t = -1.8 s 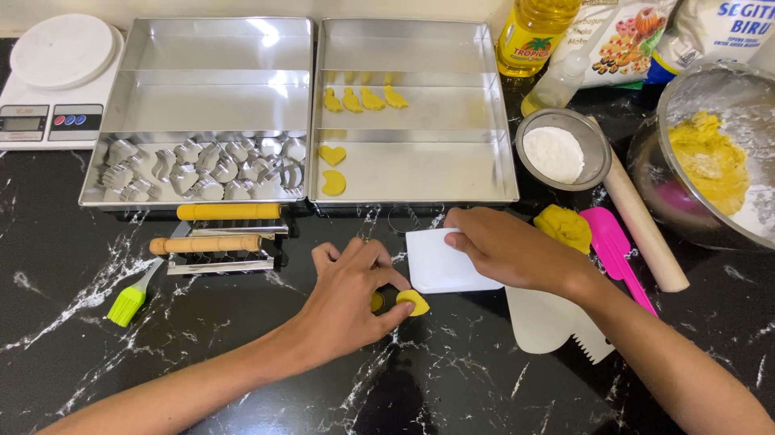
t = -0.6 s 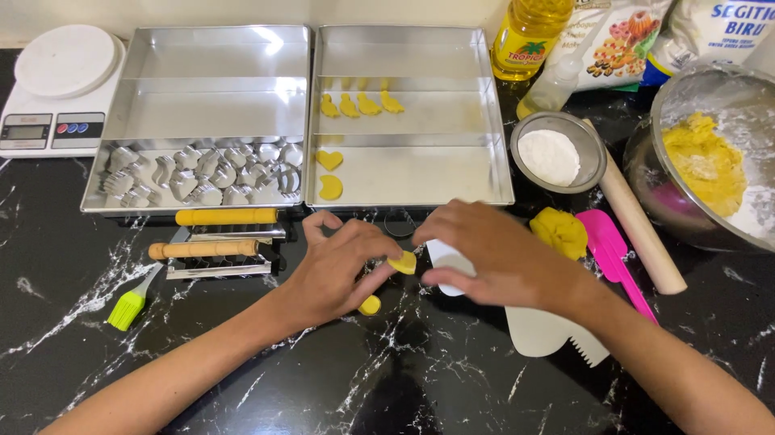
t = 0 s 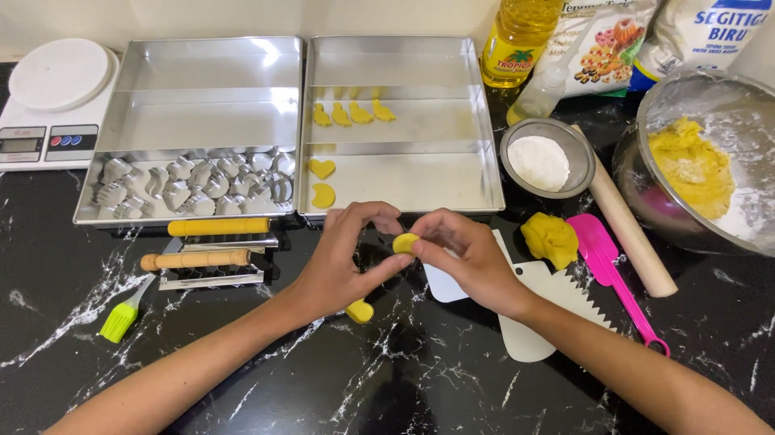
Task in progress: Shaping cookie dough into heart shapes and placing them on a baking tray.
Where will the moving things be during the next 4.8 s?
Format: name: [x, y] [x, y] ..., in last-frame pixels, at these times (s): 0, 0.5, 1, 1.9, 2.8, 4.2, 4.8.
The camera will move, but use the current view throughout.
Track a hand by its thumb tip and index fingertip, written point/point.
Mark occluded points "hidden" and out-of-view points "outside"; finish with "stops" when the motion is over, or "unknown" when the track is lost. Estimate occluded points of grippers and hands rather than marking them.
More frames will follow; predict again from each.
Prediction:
round yellow dough cutout: [406, 243] [410, 241] [415, 233] [413, 209] [352, 171] stops
left hand: [405, 262]/[395, 214] [403, 255]/[398, 214] [408, 261]/[397, 209] [353, 217]/[345, 186] [357, 229]/[322, 180] [360, 232]/[337, 179] [342, 358]/[377, 299]
right hand: [415, 250]/[411, 237] [419, 245]/[413, 232] [427, 239]/[424, 231] [425, 208]/[422, 202] [355, 171]/[360, 165] [377, 207]/[389, 186] [439, 259]/[445, 224]

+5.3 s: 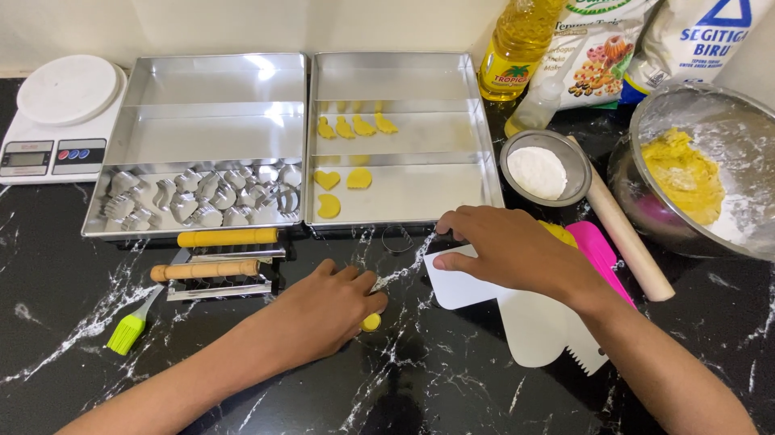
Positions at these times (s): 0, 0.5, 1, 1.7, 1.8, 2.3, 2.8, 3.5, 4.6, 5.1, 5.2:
white rectangular dough scraper: [469, 277] [469, 277] [469, 277] [463, 274] [464, 272] [508, 213] [551, 158] [558, 157] [508, 223] [453, 283] [441, 291]
metal heart cookie cutter: [368, 319] [366, 309] hidden hidden hidden [354, 260] [359, 255] [359, 254] hidden hidden hidden
left hand: [357, 322]/[368, 305] [353, 320]/[375, 298] [353, 281]/[364, 255] [354, 280]/[359, 251] [355, 281]/[362, 249] [355, 273]/[358, 248] [371, 265]/[369, 246] [372, 262]/[369, 245] [371, 262]/[369, 245] [351, 312]/[367, 271] [344, 336]/[359, 281]
right hand: [439, 263]/[441, 232] [437, 263]/[445, 231] [470, 316]/[442, 241] [469, 302]/[451, 253] [457, 287]/[444, 245] [538, 222]/[506, 172] [559, 147]/[553, 123] [558, 138]/[557, 121] [497, 194]/[510, 181] [438, 259]/[444, 241] [427, 266]/[439, 253]

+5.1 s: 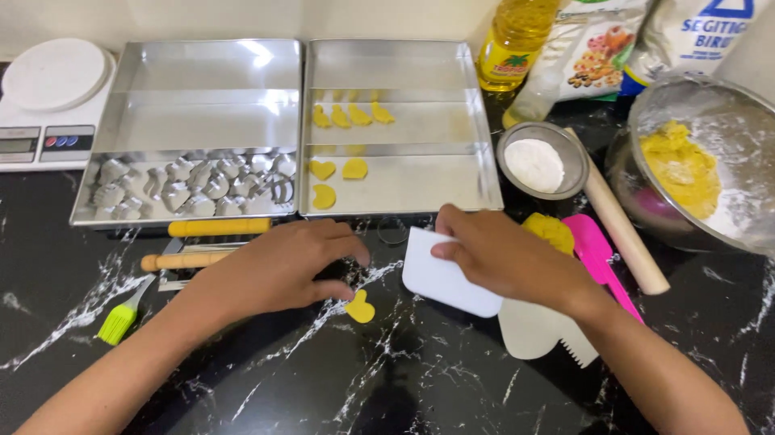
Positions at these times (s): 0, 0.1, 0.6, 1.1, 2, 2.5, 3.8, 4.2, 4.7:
white rectangular dough scraper: [451, 273] [439, 281] [429, 294] [428, 314] [426, 316] [424, 323] [406, 287] stops
left hand: [348, 302]/[365, 261] [341, 325]/[357, 271] [346, 329]/[346, 282] [355, 331]/[366, 287] [354, 330]/[365, 289] [355, 331]/[365, 288] [340, 329]/[342, 279] [346, 333]/[343, 298] [356, 329]/[349, 306]
right hand: [436, 249]/[442, 232] [425, 256]/[437, 243] [418, 266]/[436, 258] [417, 290]/[442, 280] [422, 296]/[441, 285] [411, 295]/[433, 281] [396, 266]/[406, 251] [397, 260]/[403, 254] [404, 263]/[412, 253]

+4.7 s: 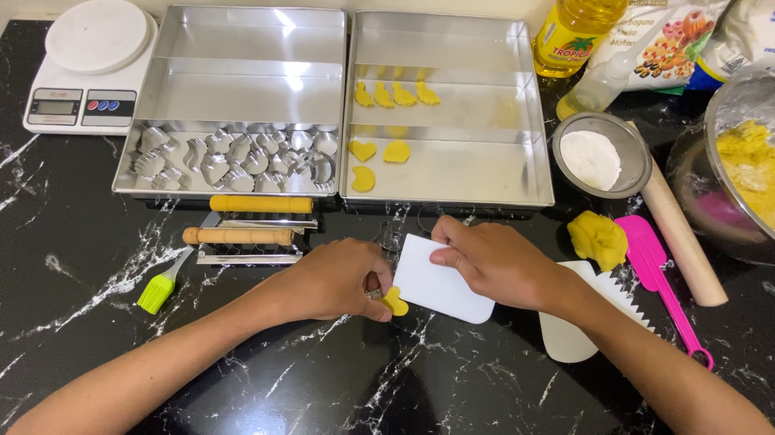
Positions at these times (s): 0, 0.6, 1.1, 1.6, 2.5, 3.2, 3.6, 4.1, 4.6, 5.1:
heart-shaped yellow dough cutout: [395, 302] [430, 260] [438, 222] [436, 234] [443, 249] [446, 244] [459, 247] [465, 241] stops
white rectangular dough scraper: [443, 280] [507, 283] [499, 305] stops
left hand: [385, 322]/[378, 296] [425, 273]/[426, 268] [435, 235]/[441, 219] [433, 241]/[439, 229] [442, 256]/[444, 246] [451, 264]/[441, 224] [449, 264]/[441, 216] [451, 259]/[454, 235] [450, 260]/[450, 240] [450, 262]/[448, 244]
right hand: [439, 256]/[446, 246] [494, 253]/[512, 250] [477, 235]/[473, 215] [465, 257]/[460, 228] [462, 255]/[461, 236] [463, 251]/[461, 233] [461, 258]/[463, 242] [462, 254]/[460, 248] stops

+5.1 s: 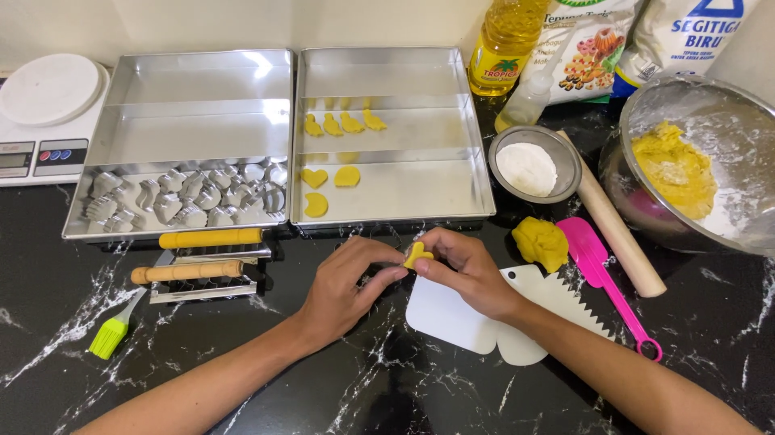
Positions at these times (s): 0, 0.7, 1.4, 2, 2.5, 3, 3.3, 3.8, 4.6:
heart-shaped yellow dough cutout: [418, 255] [419, 267] [411, 261] [412, 225] [344, 202] stops
left hand: [402, 276]/[397, 259] [403, 284]/[412, 253] [402, 279]/[402, 256] [357, 218]/[355, 190] [312, 226]/[318, 208] [318, 238]/[327, 203] [325, 240]/[330, 206] [329, 239]/[330, 204] [338, 246]/[344, 210]
right hand: [419, 266]/[414, 264] [416, 279]/[413, 274] [418, 268]/[408, 257] [422, 227]/[418, 220] [353, 199]/[355, 196] [348, 201]/[351, 194] [358, 199]/[358, 186] [352, 197]/[358, 193] [370, 200]/[357, 192]

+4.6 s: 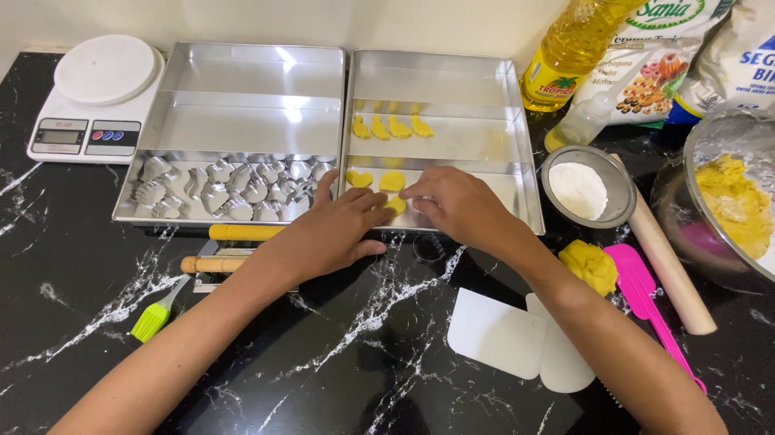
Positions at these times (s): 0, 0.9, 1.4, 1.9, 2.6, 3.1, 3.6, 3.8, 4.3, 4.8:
left hand: [383, 250]/[390, 214] [387, 248]/[394, 212] [395, 251]/[399, 210] [398, 253]/[400, 215] [404, 256]/[407, 220] [409, 253]/[417, 221] [408, 256]/[417, 218] [409, 257]/[416, 215] [410, 255]/[418, 219] [408, 251]/[416, 214]
right hand: [418, 206]/[405, 197] [457, 218]/[466, 210] [460, 207]/[461, 204] [442, 211]/[445, 210] [488, 215]/[494, 209] [489, 229]/[438, 216] [525, 229]/[482, 213] [515, 220]/[500, 204] [499, 213]/[507, 215] [526, 224]/[539, 212]

